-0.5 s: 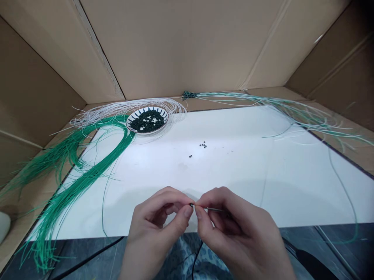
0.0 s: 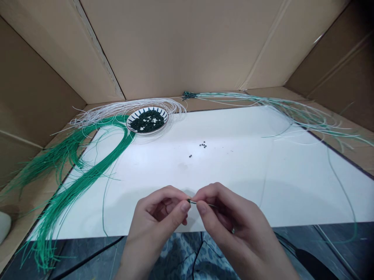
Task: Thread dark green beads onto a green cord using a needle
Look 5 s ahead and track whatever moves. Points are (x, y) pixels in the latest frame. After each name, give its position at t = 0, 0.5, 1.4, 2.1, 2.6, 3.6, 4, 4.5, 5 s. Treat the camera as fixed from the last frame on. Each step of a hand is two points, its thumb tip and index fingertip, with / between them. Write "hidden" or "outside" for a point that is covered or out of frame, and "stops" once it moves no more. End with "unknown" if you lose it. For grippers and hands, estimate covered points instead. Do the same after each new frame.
dark green bead: (189, 201) (190, 202) (186, 200) (190, 204) (189, 204) (192, 201) (189, 202) (195, 195) (194, 202)
thin needle with green cord: (195, 203) (207, 205) (204, 208) (194, 206) (194, 206) (195, 202) (192, 203) (209, 201) (217, 210)
left hand: (191, 200)/(191, 205) (192, 201)/(191, 209) (188, 197)/(187, 209) (191, 203)/(192, 209) (189, 205)/(190, 209) (194, 203)/(195, 207) (193, 200)/(191, 209) (200, 194)/(196, 199) (199, 200)/(196, 206)
right hand: (193, 200)/(190, 214) (189, 206)/(196, 215) (190, 205)/(190, 213) (186, 211)/(196, 217) (184, 213)/(197, 217) (183, 207)/(199, 213) (184, 196)/(198, 214) (198, 199)/(197, 199) (205, 208)/(200, 219)

